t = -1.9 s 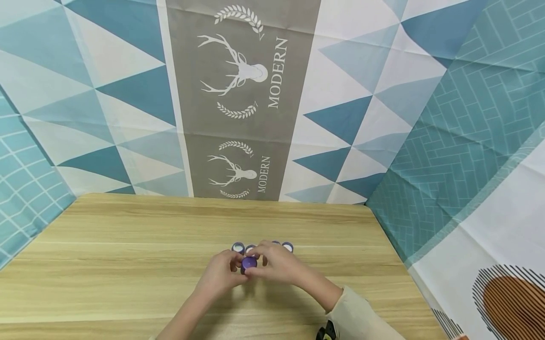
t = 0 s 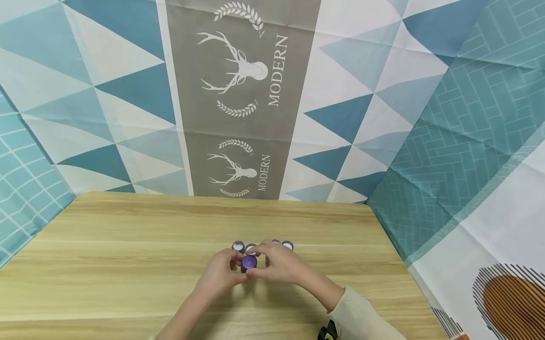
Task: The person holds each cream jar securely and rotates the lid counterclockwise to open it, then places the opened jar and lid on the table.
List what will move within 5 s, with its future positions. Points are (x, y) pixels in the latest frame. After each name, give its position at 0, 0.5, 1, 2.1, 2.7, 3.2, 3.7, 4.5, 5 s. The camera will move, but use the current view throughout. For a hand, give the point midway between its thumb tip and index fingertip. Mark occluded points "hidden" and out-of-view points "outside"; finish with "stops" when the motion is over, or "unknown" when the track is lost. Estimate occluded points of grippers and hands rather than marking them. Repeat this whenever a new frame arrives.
purple jar lid with white lining: (250, 262) (250, 262) (250, 261) (249, 262) (250, 263) (251, 264) (253, 261) (255, 270) (255, 272)
left hand: (243, 273) (243, 273) (244, 273) (243, 274) (243, 275) (243, 275) (240, 274) (233, 281) (233, 282)
right hand: (241, 266) (241, 266) (242, 266) (241, 268) (237, 270) (241, 270) (246, 265) (248, 273) (249, 276)

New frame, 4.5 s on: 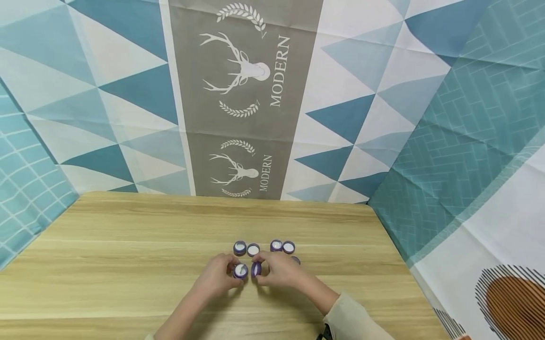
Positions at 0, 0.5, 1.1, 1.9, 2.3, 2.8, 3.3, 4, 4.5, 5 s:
left hand: (235, 280) (235, 281) (233, 283) (233, 280) (238, 269) (255, 262) (271, 264) (280, 268) (283, 270) (285, 272)
right hand: (250, 272) (251, 275) (253, 276) (253, 275) (255, 265) (271, 256) (284, 258) (289, 266) stops

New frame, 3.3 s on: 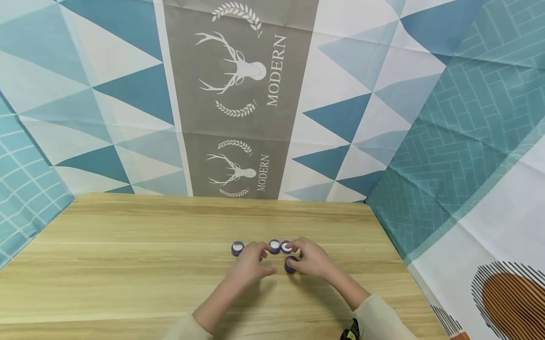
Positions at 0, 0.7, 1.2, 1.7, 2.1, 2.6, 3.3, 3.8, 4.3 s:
left hand: (269, 264) (279, 267) (281, 270) stops
right hand: (282, 257) (288, 266) (287, 269) (286, 269) (284, 267) (281, 264) stops

